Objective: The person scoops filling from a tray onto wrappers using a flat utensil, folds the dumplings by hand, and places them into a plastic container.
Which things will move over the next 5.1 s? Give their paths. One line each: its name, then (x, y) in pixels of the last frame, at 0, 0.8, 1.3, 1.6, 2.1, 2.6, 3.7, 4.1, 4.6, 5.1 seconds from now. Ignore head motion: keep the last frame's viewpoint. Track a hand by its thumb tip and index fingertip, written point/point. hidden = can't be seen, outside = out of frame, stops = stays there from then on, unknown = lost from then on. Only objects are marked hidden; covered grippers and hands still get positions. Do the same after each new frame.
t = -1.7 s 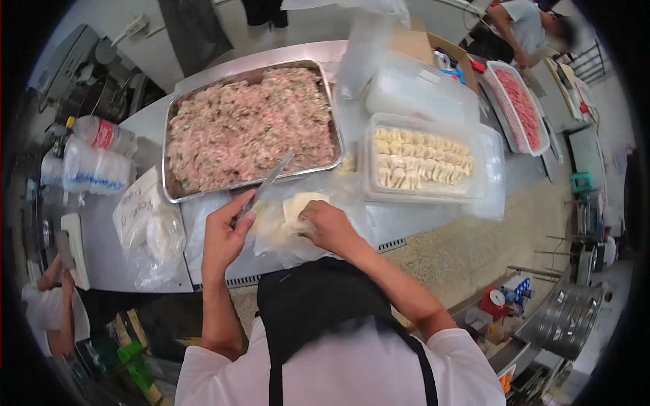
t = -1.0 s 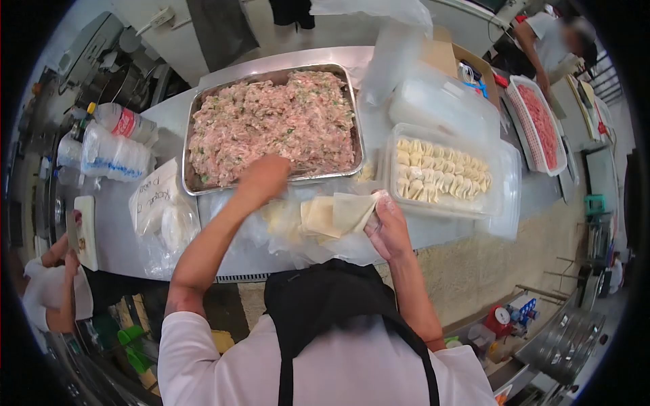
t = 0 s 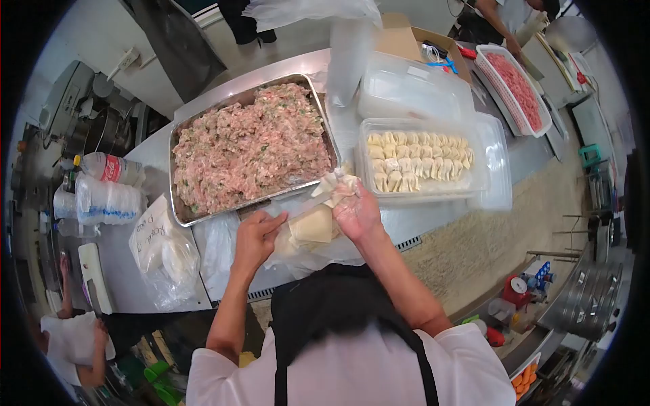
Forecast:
flat metal spreading knife: (300, 212) (307, 205) (300, 221) (267, 198) (266, 200) (256, 203) (283, 178) (283, 176) (277, 185) (301, 214)
square dumpling wrapper: (336, 187) (337, 185) (340, 207) (485, 166) (471, 164) (463, 171) stops
square dumpling wrapper: (313, 225) (313, 225) (313, 225) (313, 225) (313, 225) (313, 225) (311, 220) (310, 223) (332, 207) (338, 193)
left hand: (278, 230)/(287, 214) (287, 226)/(292, 218) (267, 247)/(281, 229) (244, 234)/(248, 212) (246, 236)/(249, 212) (241, 235)/(241, 208) (268, 184)/(276, 178) (273, 186)/(280, 175) (262, 197)/(272, 188) (277, 231)/(285, 218)
right hand: (354, 176)/(333, 168) (355, 176)/(333, 167) (329, 210)/(331, 197) (478, 151)/(474, 164) (466, 173)/(474, 159) (400, 187)/(403, 173) (308, 235)/(309, 233) (323, 219)/(325, 213) (349, 193)/(329, 191) (349, 182)/(330, 176)

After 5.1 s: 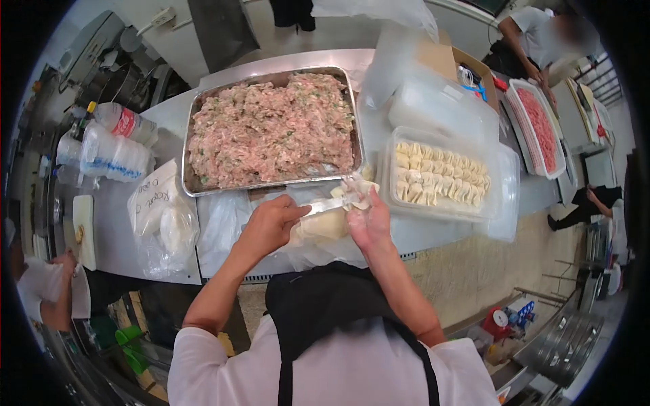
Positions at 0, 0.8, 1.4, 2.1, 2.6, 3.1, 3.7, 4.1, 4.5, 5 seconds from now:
flat metal spreading knife: (321, 206) (306, 171) (315, 180) (320, 209) (325, 220) (291, 184) (280, 196) (266, 201) (257, 213) hidden
square dumpling wrapper: (357, 193) (360, 205) (354, 193) (361, 193) (355, 205) (495, 191) (487, 191) hidden hidden hidden
square dumpling wrapper: (325, 223) (325, 223) (325, 223) (325, 223) (325, 223) (325, 223) (325, 223) (325, 223) (317, 215) (314, 215)
left hand: (293, 219)/(305, 207) (285, 175)/(298, 167) (294, 185)/(308, 177) (295, 231)/(306, 220) (299, 235)/(309, 225) (259, 219)/(267, 199) (254, 229)/(260, 211) (255, 231)/(253, 208) (250, 236)/(250, 218) (254, 183)/(257, 178)
right hand: (372, 184)/(353, 175) (378, 196)/(360, 187) (370, 185)/(356, 178) (378, 185)/(361, 174) (348, 205)/(354, 184) (505, 177)/(497, 188) (489, 196)/(493, 192) (411, 206)/(412, 192) (316, 228)/(316, 221) (318, 233)/(315, 227)

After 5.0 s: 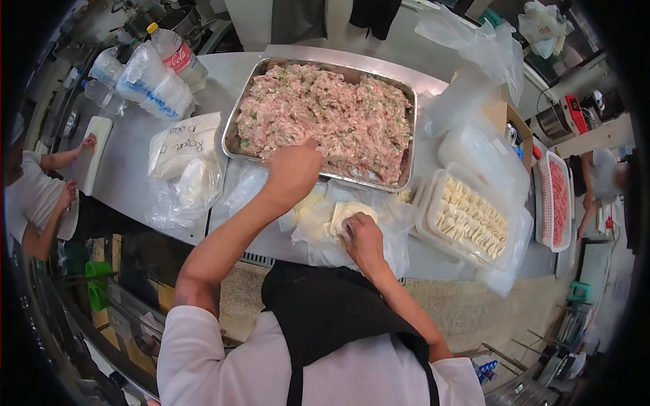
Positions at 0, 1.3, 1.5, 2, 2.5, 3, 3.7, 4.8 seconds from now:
flat metal spreading knife: hidden (359, 196) (370, 204) (335, 183) (349, 169) (346, 170) (353, 172) (344, 174)
square dumpling wrapper: (351, 216) (386, 212) (382, 202) (406, 208) (400, 211) (402, 205) (404, 208) (399, 205)
left hand: (309, 166)/(313, 162) (342, 207)/(355, 196) (343, 217)/(354, 206) (307, 199)/(326, 189) (326, 163)/(334, 163) (320, 161)/(322, 157) (333, 164)/(350, 164) (317, 166)/(315, 165)
right hand: (350, 234)/(349, 228) (418, 204)/(398, 193) (413, 201)/(395, 187) (427, 206)/(412, 192) (416, 207)/(405, 196) (419, 202)/(407, 191) (424, 206)/(411, 194) (419, 201)/(405, 189)

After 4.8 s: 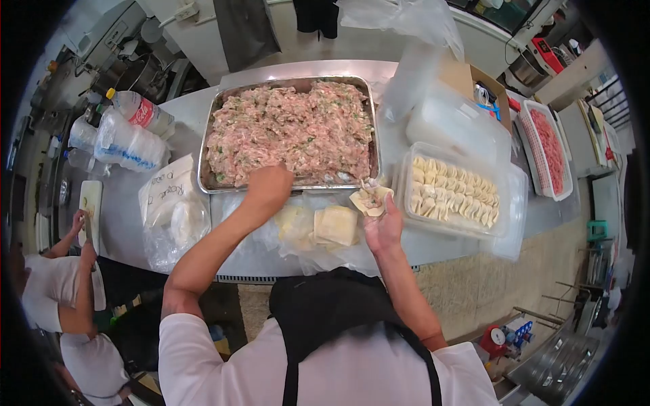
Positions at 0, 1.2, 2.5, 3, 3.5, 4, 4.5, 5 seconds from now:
flat metal spreading knife: (310, 184) (346, 206) (219, 188) (249, 201) (267, 191) (261, 189) (234, 196) (259, 190)
square dumpling wrapper: (372, 199) (374, 199) (496, 217) (524, 216) (463, 205) hidden hidden hidden
left hand: (282, 183)/(281, 183) (317, 228)/(329, 215) (239, 212)/(239, 204) (250, 211)/(257, 203) (271, 208)/(277, 198) (266, 214)/(272, 206) (237, 214)/(245, 206) (242, 196)/(251, 185)
right hand: (390, 190)/(374, 182) (389, 191)/(373, 179) (518, 205)/(508, 209) (542, 201)/(528, 203) (459, 211)/(468, 203) (443, 214)/(458, 199) (332, 233)/(334, 229) (344, 228)/(341, 224)

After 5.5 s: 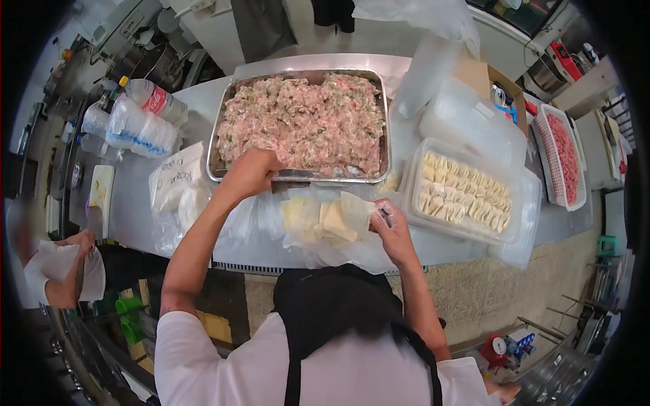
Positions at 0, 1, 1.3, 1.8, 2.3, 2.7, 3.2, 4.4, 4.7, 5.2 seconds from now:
flat metal spreading knife: (289, 174) (318, 202) (324, 202) (298, 177) (338, 206) (344, 205) (321, 187) (308, 186) (297, 186) (294, 182)
square dumpling wrapper: (356, 211) (371, 191) (375, 193) (377, 197) (373, 195) (369, 195) (410, 216) (470, 213) hidden hidden
left hand: (273, 175)/(281, 170) (286, 224)/(304, 212) (292, 221)/(311, 205) (260, 181)/(273, 174) (308, 221)/(323, 211) (315, 222)/(327, 213) (282, 222)/(297, 203) (278, 216)/(288, 192) (275, 214)/(281, 190) (230, 183)/(238, 177)
right hand: (371, 216)/(368, 209) (380, 182)/(365, 173) (392, 183)/(376, 172) (394, 187)/(379, 175) (391, 186)/(377, 173) (387, 202)/(377, 176) (402, 211)/(401, 208) (465, 220)/(480, 202) (436, 219)/(447, 205) (337, 223)/(338, 218)

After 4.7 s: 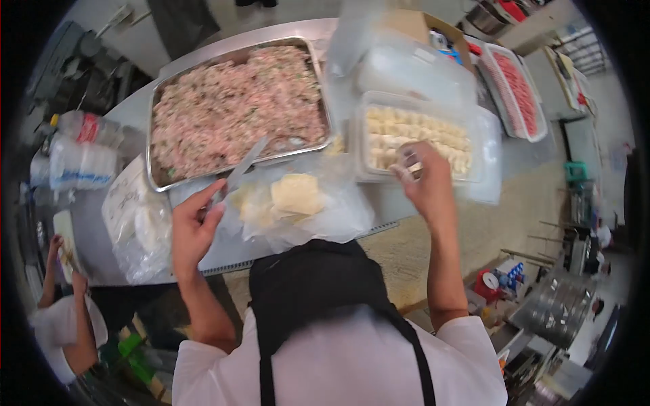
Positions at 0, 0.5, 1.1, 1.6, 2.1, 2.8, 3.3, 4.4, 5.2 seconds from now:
flat metal spreading knife: (237, 174) (234, 170) (231, 166) (290, 168) (304, 178) (378, 238) (367, 204) (224, 161) (258, 180)
square dumpling wrapper: (298, 193) (287, 193) (308, 178) (318, 157) (373, 173) (435, 269) (435, 254) (317, 195) (334, 164)
left hand: (222, 209)/(221, 183) (171, 191)/(177, 182) (209, 179)/(218, 170) (255, 202)/(262, 189) (283, 204)/(291, 180) (352, 253)/(374, 238) (330, 223)/(348, 207) (202, 176)/(206, 170) (225, 204)/(241, 188)
right hand: (394, 173)/(401, 155) (291, 201)/(291, 195) (334, 155)/(303, 156) (333, 143)/(313, 137) (397, 168)/(383, 150) (456, 280)/(454, 256) (454, 261)/(455, 232) (329, 177)/(312, 174) (352, 153)/(336, 146)

